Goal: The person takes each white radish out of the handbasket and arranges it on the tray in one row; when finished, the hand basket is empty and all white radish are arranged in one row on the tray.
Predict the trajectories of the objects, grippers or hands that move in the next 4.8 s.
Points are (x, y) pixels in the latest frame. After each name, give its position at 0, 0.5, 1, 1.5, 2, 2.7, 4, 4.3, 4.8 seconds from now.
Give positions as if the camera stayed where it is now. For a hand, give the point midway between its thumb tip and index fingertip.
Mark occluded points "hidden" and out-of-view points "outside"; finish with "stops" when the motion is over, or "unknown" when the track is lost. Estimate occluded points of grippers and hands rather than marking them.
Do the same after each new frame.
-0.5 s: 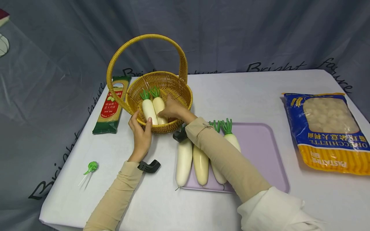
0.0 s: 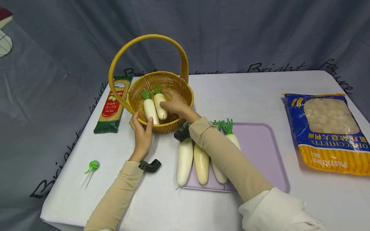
cream-colored radish with green top: (160, 105) (158, 103) (158, 96) (169, 94) (203, 98) (249, 141) (249, 157) stops
right hand: (165, 97) (162, 97) (162, 90) (175, 88) (212, 95) (256, 139) (260, 148) (262, 144) (256, 126)

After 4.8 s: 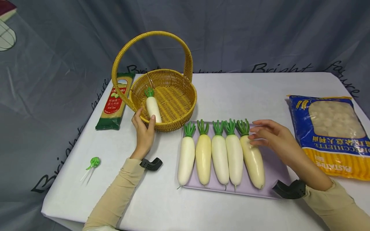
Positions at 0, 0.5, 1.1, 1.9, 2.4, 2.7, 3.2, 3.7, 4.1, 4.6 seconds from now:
right hand: (259, 127) (215, 112) (184, 92) (162, 101) (159, 109) (158, 109) (157, 111) (157, 110) (158, 108) (159, 106)

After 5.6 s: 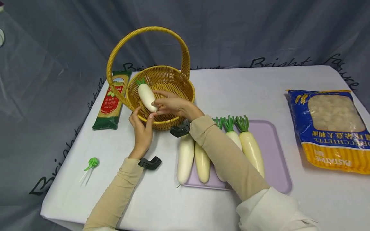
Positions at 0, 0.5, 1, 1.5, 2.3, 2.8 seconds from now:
white radish with green top: (147, 97) (151, 89) (190, 90) (249, 113) (271, 155) (269, 159)
right hand: (155, 98) (161, 91) (203, 92) (261, 118) (285, 163) (278, 169)

